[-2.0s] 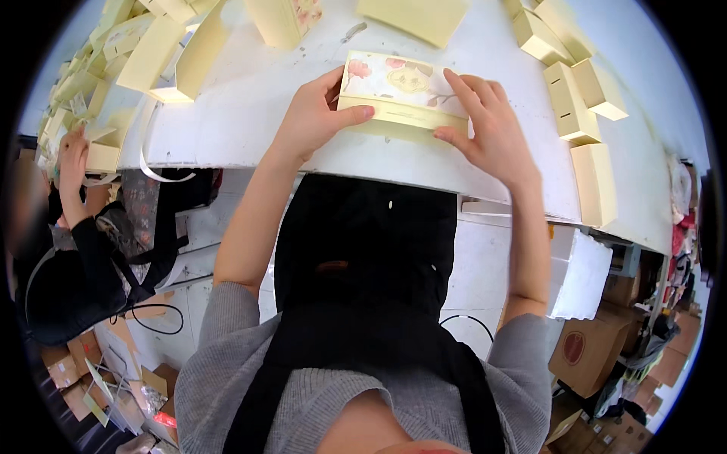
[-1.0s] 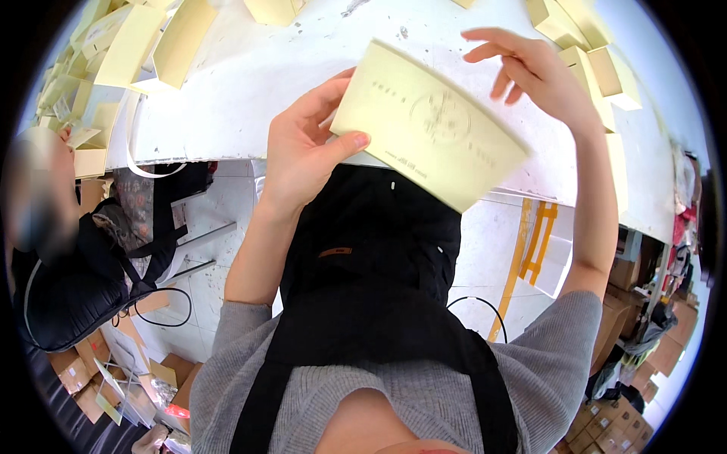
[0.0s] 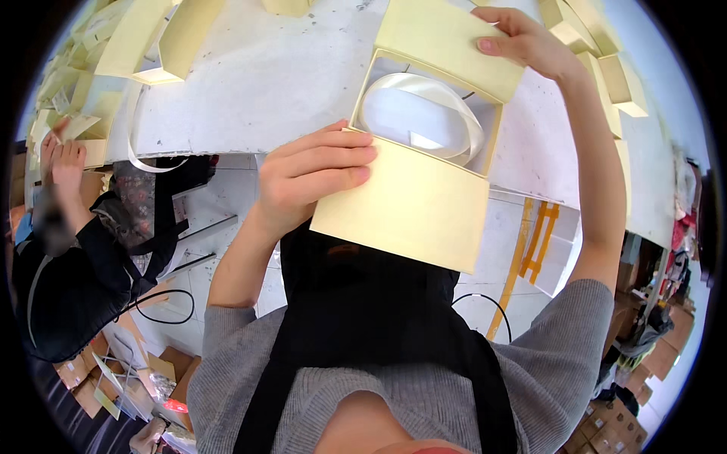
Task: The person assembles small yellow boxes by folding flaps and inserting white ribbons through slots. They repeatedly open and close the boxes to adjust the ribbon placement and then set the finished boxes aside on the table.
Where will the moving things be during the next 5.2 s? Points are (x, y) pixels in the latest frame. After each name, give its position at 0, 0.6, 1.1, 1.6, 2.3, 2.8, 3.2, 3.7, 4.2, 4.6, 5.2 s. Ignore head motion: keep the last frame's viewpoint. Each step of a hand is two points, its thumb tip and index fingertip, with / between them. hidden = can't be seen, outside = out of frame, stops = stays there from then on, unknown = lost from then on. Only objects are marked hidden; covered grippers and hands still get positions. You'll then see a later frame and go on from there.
yellow floral gift box: (423, 131) (421, 117) (429, 130) (429, 130) (429, 130) (401, 138) (371, 126) (374, 128) stops
white satin ribbon: (423, 96) (412, 93) (473, 41) (579, 22) (524, 71) (424, 126) (372, 123) (367, 124) (367, 127) (366, 134) (369, 135)
left hand: (362, 176)/(363, 170) (275, 38)/(294, 10) (449, 42)/(448, 37) unknown
right hand: (473, 45)/(455, 29) (494, 118)/(486, 121) (516, 19)/(515, 15) (578, 18)/(554, 14) unknown

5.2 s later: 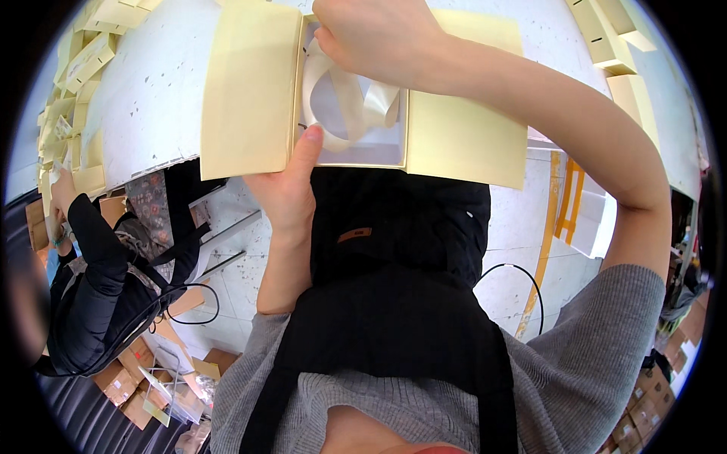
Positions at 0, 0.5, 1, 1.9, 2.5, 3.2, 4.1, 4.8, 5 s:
yellow floral gift box: (354, 98) (358, 101) (358, 105) (371, 109) (359, 98) (336, 137) stops
white satin ribbon: (350, 100) (357, 116) (359, 120) (370, 123) (342, 52) (367, 74) (370, 44) (327, 33) (349, 55)
left hand: (314, 127)/(273, 104) (293, 132)/(280, 120) (291, 131)/(297, 128) (255, 91)/(229, 66) (148, 154)/(148, 155) (287, 193)/(253, 172) (282, 159)/(273, 147) (318, 83)/(286, 71) (282, 115)/(282, 105)
right hand: (341, 40)/(348, 40) (327, 60)/(331, 66) (346, 63)/(333, 55) (339, 57)/(330, 51) (368, 35)/(351, 40) (483, 60)/(467, 40) outside outside outside/(338, 7)

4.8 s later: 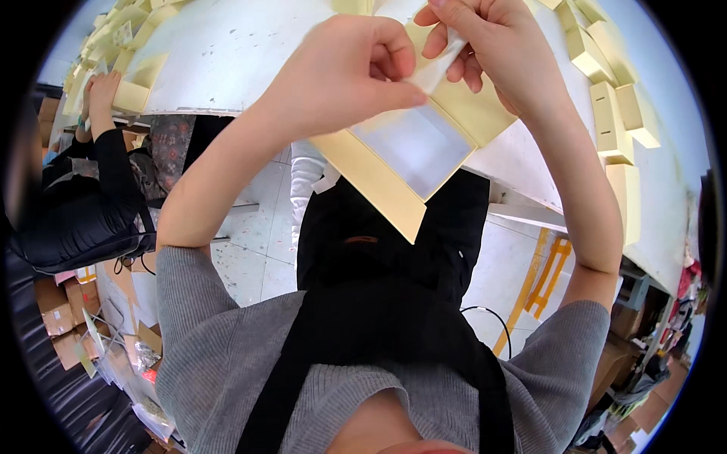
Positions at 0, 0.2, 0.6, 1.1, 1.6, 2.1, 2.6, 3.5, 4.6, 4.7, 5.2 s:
yellow floral gift box: (407, 142) (407, 142) (407, 142) (389, 156) (395, 146) (391, 154) (395, 151) (393, 148) (435, 117) (437, 114) (445, 109)
white satin ribbon: (434, 70) (438, 90) (452, 73) (324, 110) (343, 134) (343, 156) (342, 152) (335, 146) (384, 108) (382, 107) (360, 164)
left hand: (415, 99)/(398, 81) (380, 109)/(386, 102) (396, 126)/(407, 108) (362, 215)/(370, 202) (379, 210)/(387, 194) (379, 220)/(388, 204) (380, 225)/(390, 205) (382, 219)/(391, 200) (410, 159)/(403, 137) (412, 156)/(406, 139) (266, 185)/(266, 186)
right hand: (433, 3)/(429, 34) (459, 33)/(438, 55) (440, 92)/(409, 113) (412, 154)/(402, 135) (429, 150)/(435, 151) (436, 167)/(435, 165) (436, 165)/(437, 163) (421, 156)/(421, 156) (422, 141)/(416, 137) (422, 137)/(417, 133) (455, 189)/(437, 162)

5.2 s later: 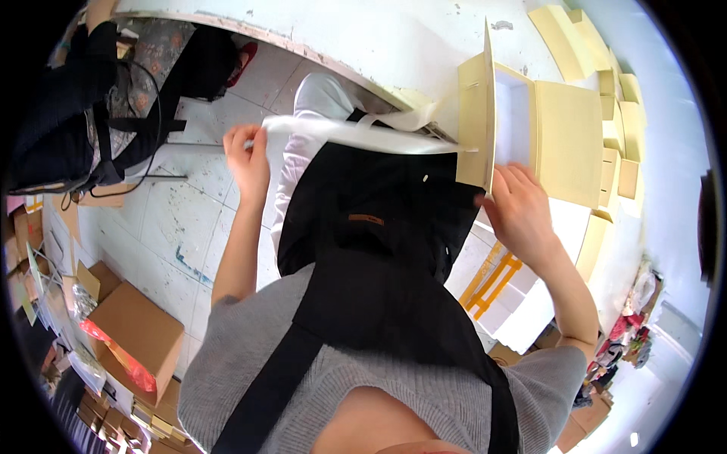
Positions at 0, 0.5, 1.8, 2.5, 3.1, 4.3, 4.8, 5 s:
yellow floral gift box: (513, 127) outside outside stops
white satin ribbon: (375, 136) (229, 45) hidden hidden hidden hidden hidden hidden
yellow floral gift box: hidden outside (485, 93) (435, 95) (440, 77) (443, 83) stops
white satin ribbon: hidden hidden hidden (443, 90) (444, 76) outside (512, 25) (476, 28)
left hand: (262, 131)/(261, 132) (278, 146)/(252, 125) (428, 31)/outside outside (378, 91)/(413, 73) outside unknown
right hand: (484, 197)/(482, 169) outside (548, 94)/(540, 74) (469, 190)/(479, 168) (480, 172)/(488, 146) (519, 55)/(507, 28) (476, 55)/(484, 48) (444, 66)/(455, 73)

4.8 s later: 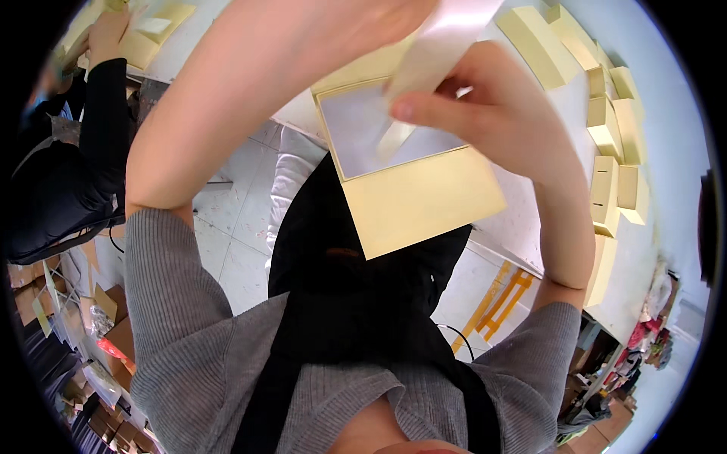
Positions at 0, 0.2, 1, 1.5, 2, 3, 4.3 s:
yellow floral gift box: (392, 131) (392, 131) (404, 139) (411, 152) (423, 146) (441, 144) (412, 150)
white satin ribbon: (437, 57) (411, 67) (411, 87) (440, 114) (416, 128) (407, 134) (457, 161)
right hand: (394, 107)/(413, 91) (386, 114)/(402, 117) (389, 105)/(391, 108) (421, 146)/(435, 147) (416, 157)/(422, 154) (412, 135)/(418, 140) (542, 190)/(543, 186)

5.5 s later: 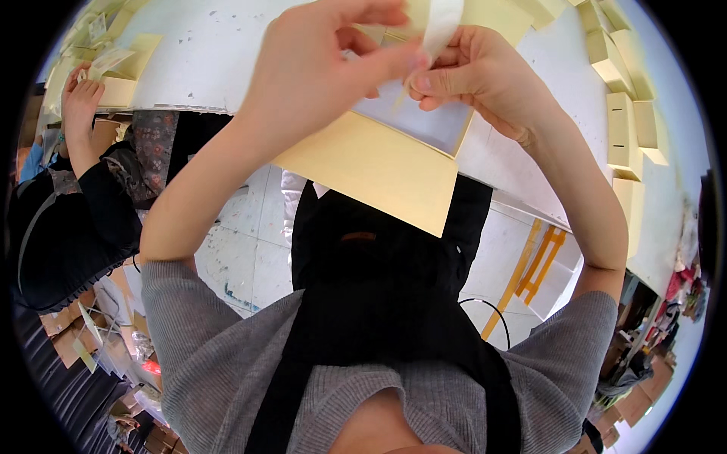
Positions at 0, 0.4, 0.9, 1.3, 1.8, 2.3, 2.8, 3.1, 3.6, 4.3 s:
yellow floral gift box: (395, 125) (377, 118) (383, 118) (380, 115) (398, 113) (388, 118) (344, 33) outside stops
white satin ribbon: (437, 34) (434, 68) (384, 167) (398, 148) (390, 101) (390, 82) (325, 67) (202, 111) (202, 111) hidden
yellow floral gift box: outside outside outside outside outside outside outside outside (434, 87) (411, 86)
left hand: (408, 77)/(401, 44) (361, 187)/(382, 165) (374, 192)/(381, 173) (372, 185)/(384, 169) (361, 172)/(352, 161) (418, 159)/(417, 140) (286, 219)/(272, 199) (282, 217)/(276, 202) (411, 111)/(376, 37) (366, 83)/(342, 49)
right hand: (419, 76)/(414, 68) (428, 123)/(423, 115) (452, 135)/(436, 128) (447, 122)/(448, 115) (434, 121)/(420, 123) (430, 130)/(406, 121) (388, 104)/(371, 103) outside (477, 61)/(459, 54) (487, 55)/(446, 54)

